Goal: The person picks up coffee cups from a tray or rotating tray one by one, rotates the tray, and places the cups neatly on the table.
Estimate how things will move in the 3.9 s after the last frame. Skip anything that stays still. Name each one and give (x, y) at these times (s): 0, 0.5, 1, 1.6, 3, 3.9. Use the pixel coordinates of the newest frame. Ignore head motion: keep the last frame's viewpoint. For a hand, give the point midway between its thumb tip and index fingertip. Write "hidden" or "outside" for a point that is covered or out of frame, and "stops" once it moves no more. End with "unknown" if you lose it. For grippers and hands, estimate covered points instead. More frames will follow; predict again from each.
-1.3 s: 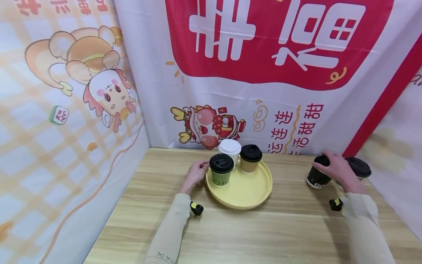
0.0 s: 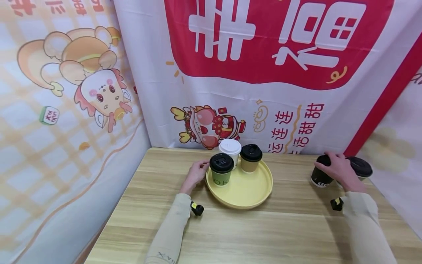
left hand: (207, 162) (207, 162) (207, 162) (207, 162) (207, 162) (198, 155)
right hand: (316, 158) (318, 157) (317, 147) (288, 153) (265, 169) (264, 171)

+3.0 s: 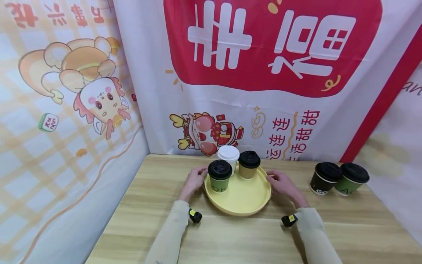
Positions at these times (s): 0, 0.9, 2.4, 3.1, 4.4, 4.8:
left hand: (205, 168) (197, 161) (222, 187) (231, 207) (223, 208) (232, 211)

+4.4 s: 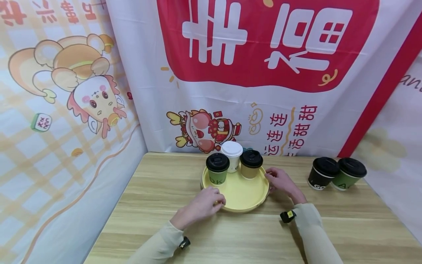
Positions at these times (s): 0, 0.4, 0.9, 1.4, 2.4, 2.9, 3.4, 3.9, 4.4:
left hand: (221, 205) (230, 208) (234, 208) (227, 208) (238, 209) (236, 209) (229, 208) (238, 208) (240, 209)

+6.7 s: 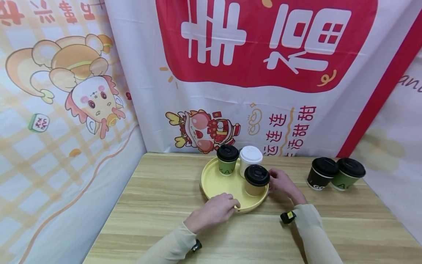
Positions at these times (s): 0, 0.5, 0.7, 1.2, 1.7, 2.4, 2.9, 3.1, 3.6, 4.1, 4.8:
left hand: (234, 208) (233, 208) (231, 203) (224, 183) (214, 173) (206, 163) (202, 165) stops
right hand: (263, 177) (262, 176) (262, 176) (262, 176) (262, 176) (262, 176) (262, 176) (262, 176) (262, 176) (265, 171) (258, 166)

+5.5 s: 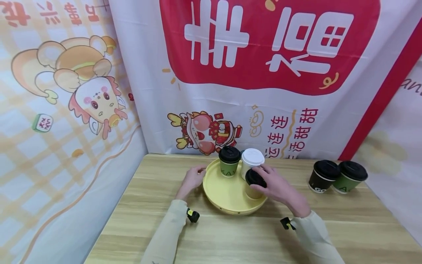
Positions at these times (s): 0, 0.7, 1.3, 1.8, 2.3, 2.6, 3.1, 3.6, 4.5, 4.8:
brown paper coffee cup with black lid: (255, 184) (255, 184) (261, 181) (274, 172) (287, 172) (290, 174) (293, 177) (294, 177) (293, 178) (296, 176)
right hand: (248, 176) (250, 177) (256, 173) (273, 166) (287, 164) (289, 165) (291, 167) (291, 167) (291, 167) (291, 161)

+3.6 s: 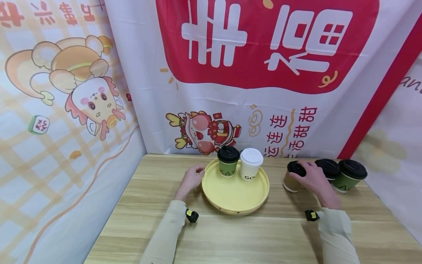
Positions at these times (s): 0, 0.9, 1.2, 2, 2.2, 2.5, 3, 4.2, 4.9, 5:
left hand: (202, 169) (202, 169) (202, 169) (202, 169) (202, 169) (202, 169) (202, 169) (201, 171) (214, 188) (215, 192)
right hand: (290, 167) (290, 166) (290, 161) (272, 162) (267, 166) (264, 170) (262, 173) stops

